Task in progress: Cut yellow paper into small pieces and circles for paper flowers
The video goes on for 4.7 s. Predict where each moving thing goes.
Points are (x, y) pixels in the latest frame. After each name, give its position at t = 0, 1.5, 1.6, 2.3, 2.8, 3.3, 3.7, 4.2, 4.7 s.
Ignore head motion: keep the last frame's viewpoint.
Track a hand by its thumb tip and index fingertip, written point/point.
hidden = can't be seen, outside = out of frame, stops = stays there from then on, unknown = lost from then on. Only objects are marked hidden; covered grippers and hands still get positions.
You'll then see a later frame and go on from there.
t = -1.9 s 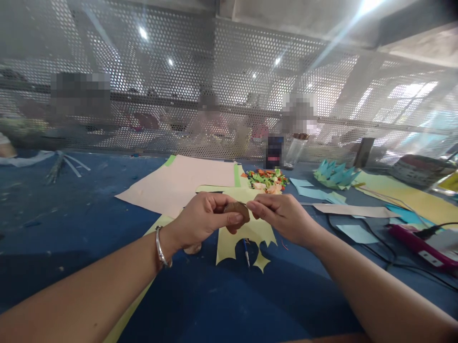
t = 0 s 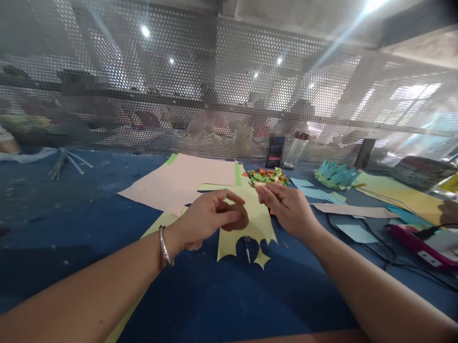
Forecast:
large brown cardboard disc: (236, 217) (234, 258) (234, 258) (236, 255) (228, 251) (217, 247) (208, 244) stops
yellow paper circle: hidden hidden hidden hidden (237, 257) (238, 234) (231, 207) (240, 210) (238, 208)
yellow paper sheet with cutouts: (245, 223) (225, 181) (211, 181) (198, 193) stops
left hand: (246, 217)/(246, 207) (214, 187)/(204, 172) (202, 181)/(191, 164) (244, 271)/(244, 241) (241, 262)/(227, 245) (241, 245)/(239, 232) (247, 218)/(242, 206) (246, 207)/(249, 214) (253, 216)/(253, 215)
right hand: (258, 189)/(265, 207) (257, 200)/(270, 203) (255, 208)/(266, 211) (259, 228)/(271, 226) (251, 238)/(253, 236) (256, 229)/(253, 233) (251, 219)/(242, 210) (251, 212)/(248, 216) (251, 210)/(253, 215)

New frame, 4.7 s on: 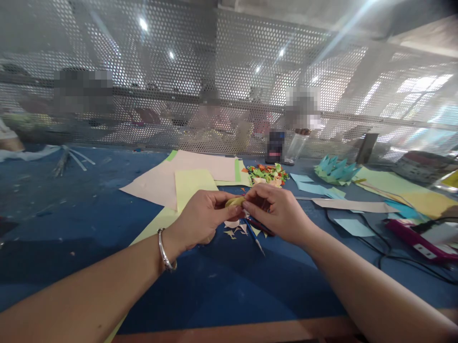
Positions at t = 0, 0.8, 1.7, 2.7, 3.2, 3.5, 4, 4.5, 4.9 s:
yellow paper circle: (235, 202) (235, 200) (237, 197) (238, 198) (240, 205) (236, 203) (241, 198) (239, 211) (229, 200)
left hand: (248, 209)/(249, 208) (245, 202)/(243, 205) (244, 205)/(237, 210) (242, 204)/(238, 208) (242, 212)/(237, 215) (239, 212)/(232, 213) (230, 206)/(225, 207) (245, 216)/(242, 217) (236, 198)/(227, 201)
right hand: (247, 204)/(249, 209) (245, 202)/(248, 206) (245, 200)/(250, 205) (243, 205)/(247, 210) (247, 212)/(249, 214) (250, 212)/(253, 214) (256, 206)/(259, 208) (251, 216)/(251, 217) (248, 211)/(240, 208)

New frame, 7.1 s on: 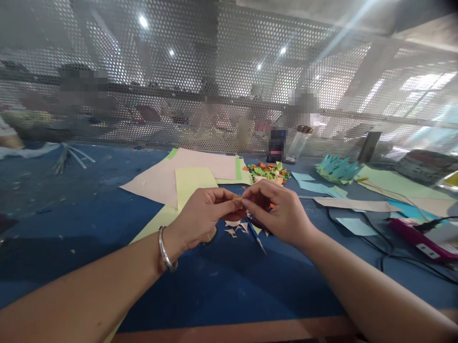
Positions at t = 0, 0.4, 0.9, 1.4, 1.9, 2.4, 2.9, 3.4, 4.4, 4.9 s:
yellow paper circle: (239, 201) (238, 205) (239, 206) (242, 208) (244, 237) stops
small pink paper circle: (233, 222) hidden hidden hidden (233, 221) (234, 222) (234, 224) (234, 226) (233, 208) (235, 201)
left hand: (246, 203)/(245, 206) (250, 211)/(245, 212) (247, 213)/(243, 220) (246, 212)/(241, 225) (236, 222)/(233, 214) (234, 221)/(233, 216) (228, 220)/(233, 218) (231, 223)/(232, 222) (232, 206)/(234, 205) (237, 202)/(232, 203)
right hand: (246, 202)/(245, 203) (247, 204)/(249, 206) (246, 206)/(249, 209) (247, 206)/(251, 209) (252, 229)/(250, 232) (253, 231)/(250, 235) (250, 222)/(247, 224) (248, 219)/(247, 221) (247, 214)/(245, 215) (245, 211)/(240, 209)

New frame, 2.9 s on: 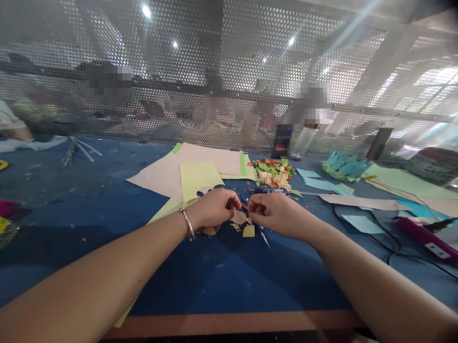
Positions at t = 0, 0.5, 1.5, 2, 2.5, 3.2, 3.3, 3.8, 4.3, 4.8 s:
small pink paper circle: (239, 217) (239, 219) (238, 201) (241, 194) (246, 193) (246, 193) (246, 193) (246, 194) (243, 199) (244, 201)
left hand: (232, 213)/(238, 212) (236, 216)/(237, 215) (238, 199)/(239, 199) (244, 195)/(238, 196) (248, 193)/(251, 197) (252, 193)/(250, 195) (251, 192)/(249, 194) (248, 199)/(246, 200) (244, 206)/(241, 208) (241, 208)/(237, 210)
right hand: (255, 216)/(252, 218) (253, 213)/(252, 215) (252, 207)/(250, 209) (251, 204)/(246, 202) (253, 199)/(251, 201) (252, 195)/(254, 194) (252, 196)/(253, 194) (252, 199)/(255, 203) (252, 206)/(253, 208) (254, 209)/(256, 209)

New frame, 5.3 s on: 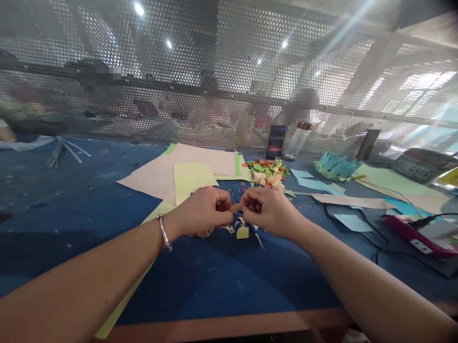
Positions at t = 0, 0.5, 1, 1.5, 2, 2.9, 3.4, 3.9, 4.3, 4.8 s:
small pink paper circle: (236, 208) (235, 209) (235, 211) (234, 198) (237, 198) (238, 198) (237, 200) (237, 200) (238, 201) (241, 203)
left hand: (230, 217)/(226, 219) (234, 216)/(232, 218) (234, 217)/(231, 220) (237, 198)/(235, 200) (241, 200)/(242, 204) (245, 203)/(243, 205) (238, 205)/(238, 213) (242, 204)/(236, 211) (243, 204)/(234, 214) (244, 206)/(235, 217)
right hand: (248, 213)/(247, 214) (248, 214)/(247, 214) (249, 212)/(248, 213) (243, 210)/(238, 207) (244, 206)/(241, 209) (244, 202)/(244, 204) (243, 204)/(241, 203) (244, 202)/(245, 204) stops

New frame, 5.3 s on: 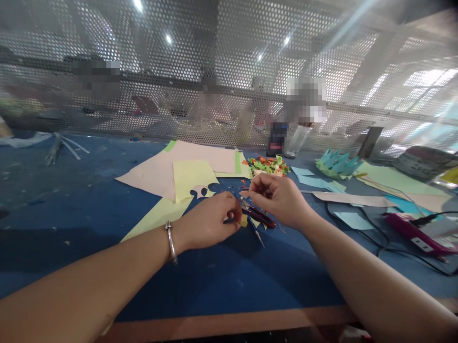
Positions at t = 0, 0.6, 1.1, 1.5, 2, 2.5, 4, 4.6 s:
yellow paper circle: (243, 221) (242, 196) (239, 197) (238, 194) (240, 191) (238, 194) (241, 189) (242, 187)
small pink paper circle: (245, 193) (245, 200) (242, 202) (240, 201) (242, 201) (241, 203) (240, 201) (241, 199)
left hand: (237, 223)/(238, 223) (239, 203)/(240, 200) (244, 194)/(232, 189) (241, 193)/(232, 188) (241, 198)/(234, 186) (242, 202)/(236, 188) (244, 192)/(231, 180) (245, 192)/(232, 186)
right hand: (246, 196)/(254, 198) (251, 201)/(251, 202) (247, 203)/(246, 202) (245, 199)/(243, 198) (246, 198)/(245, 198) (243, 198)/(244, 199) (241, 195)/(248, 201) (244, 193)/(248, 198)

